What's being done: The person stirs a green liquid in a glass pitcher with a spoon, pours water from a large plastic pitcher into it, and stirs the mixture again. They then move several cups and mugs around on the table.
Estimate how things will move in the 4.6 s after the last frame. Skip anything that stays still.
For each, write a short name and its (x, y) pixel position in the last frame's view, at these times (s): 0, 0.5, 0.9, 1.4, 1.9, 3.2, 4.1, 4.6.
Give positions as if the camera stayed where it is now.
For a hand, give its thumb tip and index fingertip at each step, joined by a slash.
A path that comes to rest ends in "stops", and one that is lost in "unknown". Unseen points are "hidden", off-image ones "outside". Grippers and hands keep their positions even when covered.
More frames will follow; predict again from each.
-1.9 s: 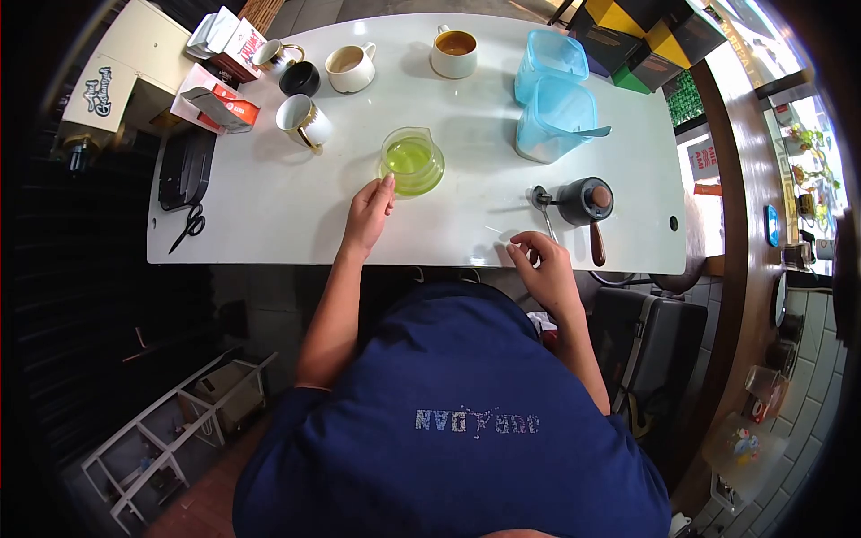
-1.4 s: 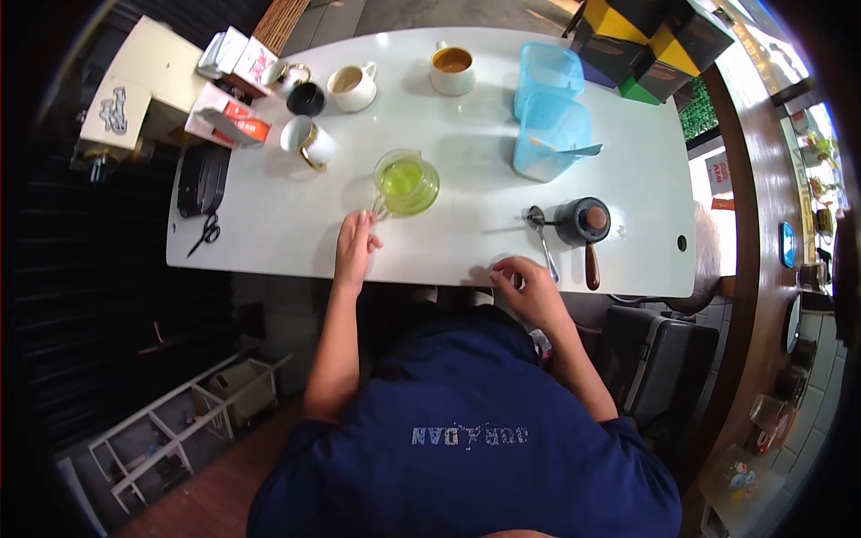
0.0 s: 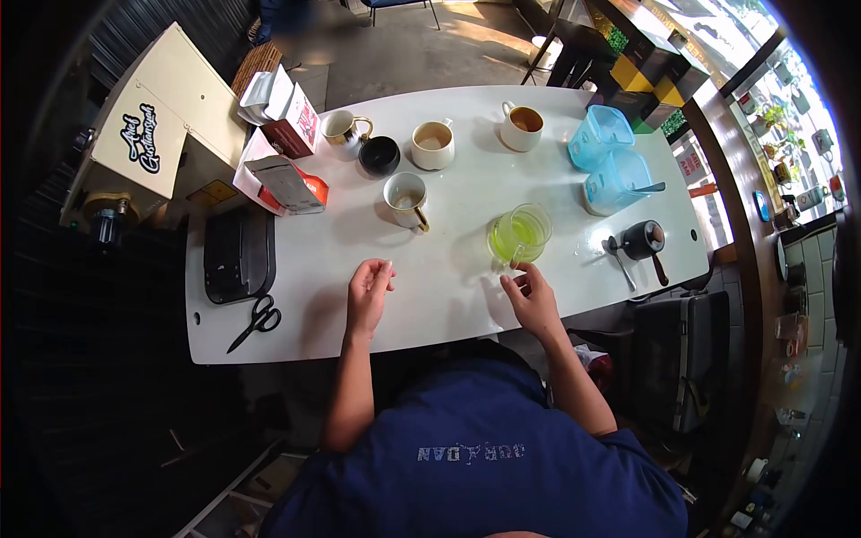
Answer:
left hand: (388, 261)/(391, 266) (448, 245)/(447, 248) (513, 248)/(514, 251) (673, 341)/(668, 343) (703, 397)/(699, 399) (696, 440)/(690, 440) (691, 451)/(688, 449) (676, 350)/(672, 351)
right hand: (504, 274)/(512, 266) (530, 282)/(532, 273) (607, 325)/(607, 320) (681, 412)/(683, 407) (689, 453)/(692, 449) (658, 518)/(653, 505) (651, 524)/(647, 512) (699, 413)/(685, 406)

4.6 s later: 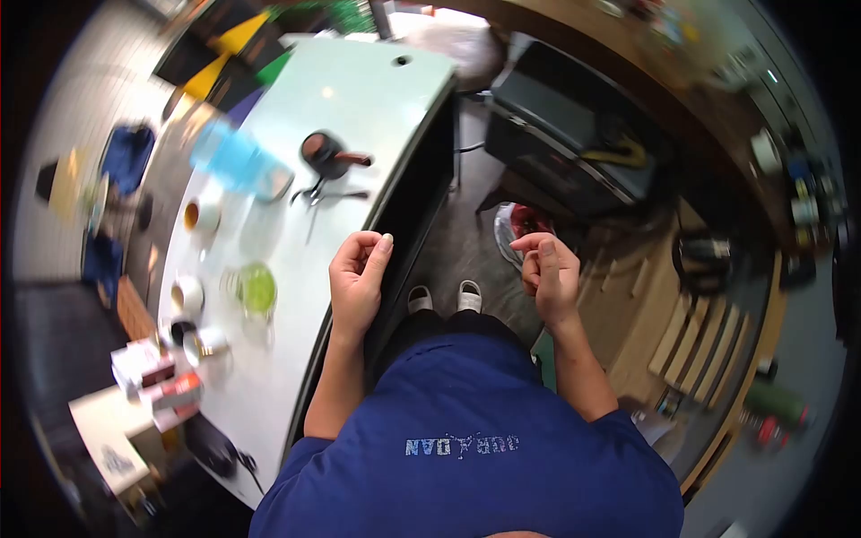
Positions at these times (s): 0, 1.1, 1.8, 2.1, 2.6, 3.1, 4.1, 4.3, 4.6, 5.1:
white mug with gold handle: (206, 344) (206, 344) (206, 344) (206, 344) (206, 344) (206, 344) (202, 347) (206, 345) (210, 345) (216, 364)
left hand: (387, 237)/(387, 243) (241, 457)/(246, 456) (221, 403)/(227, 404) (216, 396)/(222, 397) (204, 404)/(209, 403) (196, 387)/(203, 387) (209, 351)/(215, 345) (210, 351)/(217, 344) (213, 360)/(222, 353) (218, 378)/(227, 370)
right hand: (543, 236)/(515, 245) (261, 401)/(267, 399) (243, 342)/(246, 336) (252, 338)/(249, 328) (260, 356)/(250, 333) (258, 344)/(252, 324) (260, 320)/(257, 302) (258, 316)/(258, 303) (256, 309)/(262, 302) (252, 302)/(256, 287)

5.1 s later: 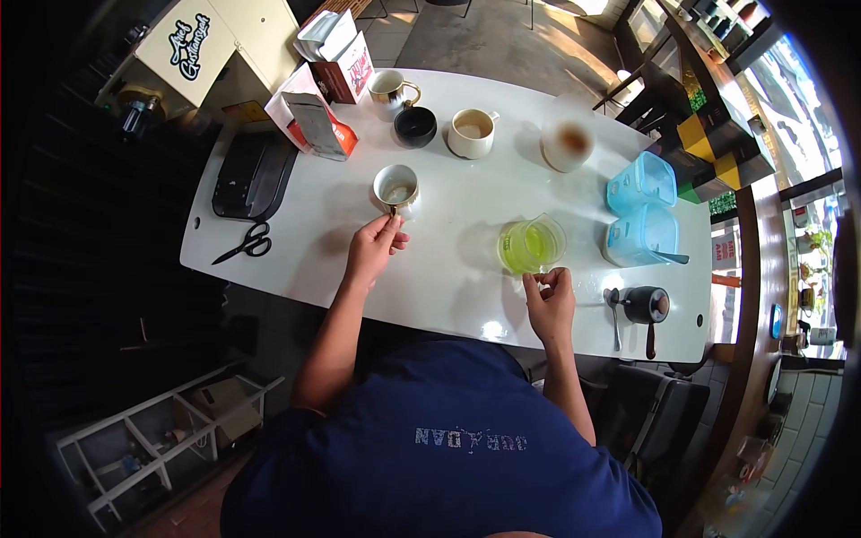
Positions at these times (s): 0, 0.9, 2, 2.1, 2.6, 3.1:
cream mug with beige interior: (471, 133) (471, 133) (471, 133) (471, 133) (478, 138) (490, 155)
left hand: (396, 214)/(405, 219) (356, 211)/(360, 205) (426, 124)/(426, 90) (438, 125)/(451, 92) (475, 153)/(497, 107) (466, 164)/(475, 135)

